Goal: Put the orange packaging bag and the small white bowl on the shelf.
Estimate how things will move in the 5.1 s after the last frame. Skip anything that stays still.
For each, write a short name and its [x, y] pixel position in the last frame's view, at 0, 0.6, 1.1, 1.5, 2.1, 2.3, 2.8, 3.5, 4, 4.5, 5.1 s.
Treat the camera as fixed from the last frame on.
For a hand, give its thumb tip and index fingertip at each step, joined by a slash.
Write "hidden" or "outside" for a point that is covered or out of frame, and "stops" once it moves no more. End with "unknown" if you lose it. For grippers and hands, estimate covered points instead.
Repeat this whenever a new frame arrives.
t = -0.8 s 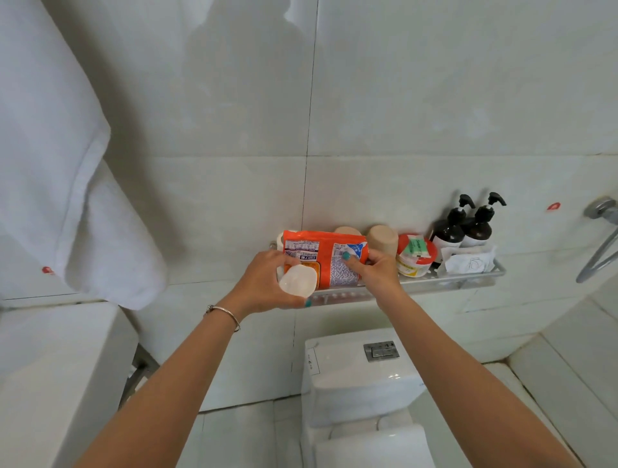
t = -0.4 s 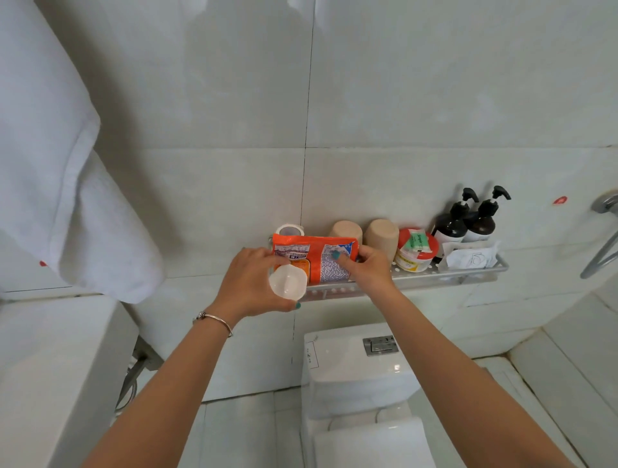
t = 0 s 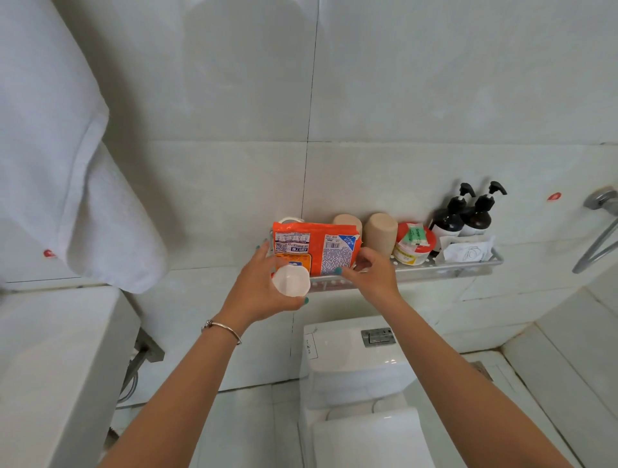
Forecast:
small white bowl: [291, 281] [371, 295] [537, 356] [544, 312] [514, 275] [484, 274] [423, 258] [408, 255] [422, 248] [433, 249] [414, 263]
small green soap packet: [420, 234] [420, 234] [420, 234] [420, 234] [420, 234] [420, 234] [420, 234] [416, 235] [442, 220] [433, 246] [410, 266]
left hand: [309, 303]/[294, 263] [387, 322]/[372, 273] [580, 400]/[524, 321] [590, 345]/[541, 289] [537, 286]/[524, 256] [504, 280]/[469, 258] [442, 265]/[410, 244] [427, 263]/[395, 241] [446, 255]/[407, 234] [456, 255]/[415, 233] [439, 271]/[395, 253]
right hand: [337, 269]/[346, 257] [391, 293]/[394, 267] [561, 378]/[543, 336] [558, 326]/[544, 293] [517, 277]/[499, 257] [494, 263]/[481, 244] [423, 246]/[403, 235] [417, 251]/[407, 234] [438, 241]/[429, 211] [438, 250]/[433, 232] [415, 248]/[396, 237]

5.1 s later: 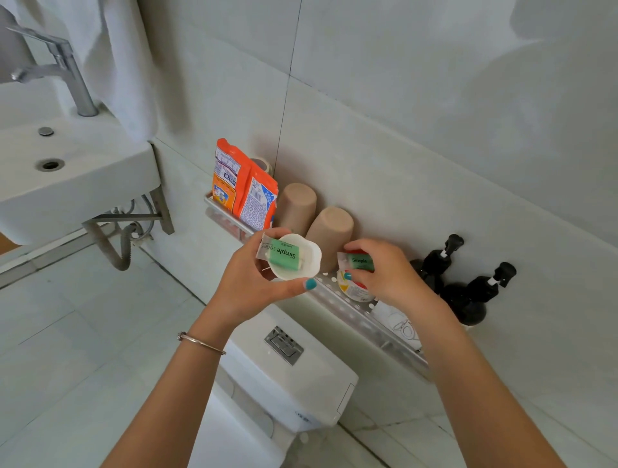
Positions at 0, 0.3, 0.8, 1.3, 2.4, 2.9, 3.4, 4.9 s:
small white bowl: [295, 258] [295, 254] [310, 263] [329, 275] [366, 277] [374, 271] [373, 267] [378, 254]
small green soap packet: [282, 253] [282, 250] [297, 258] [312, 254] [350, 262] [358, 254] [363, 251] [370, 238]
small green soap packet: [356, 262] [357, 261] [355, 244] [337, 269] [364, 277] [368, 271] [369, 267] [373, 251]
left hand: [308, 284]/[291, 236] [307, 278]/[291, 232] [323, 288]/[311, 241] [338, 302]/[334, 256] [364, 301]/[365, 257] [363, 292]/[366, 249] [368, 286]/[357, 245] [367, 274]/[349, 257]
right hand: [351, 271]/[343, 246] [349, 270]/[341, 246] [350, 255]/[351, 221] [330, 285]/[325, 242] [362, 300]/[400, 259] [365, 290]/[411, 262] [359, 284]/[405, 266] [373, 275]/[402, 266]

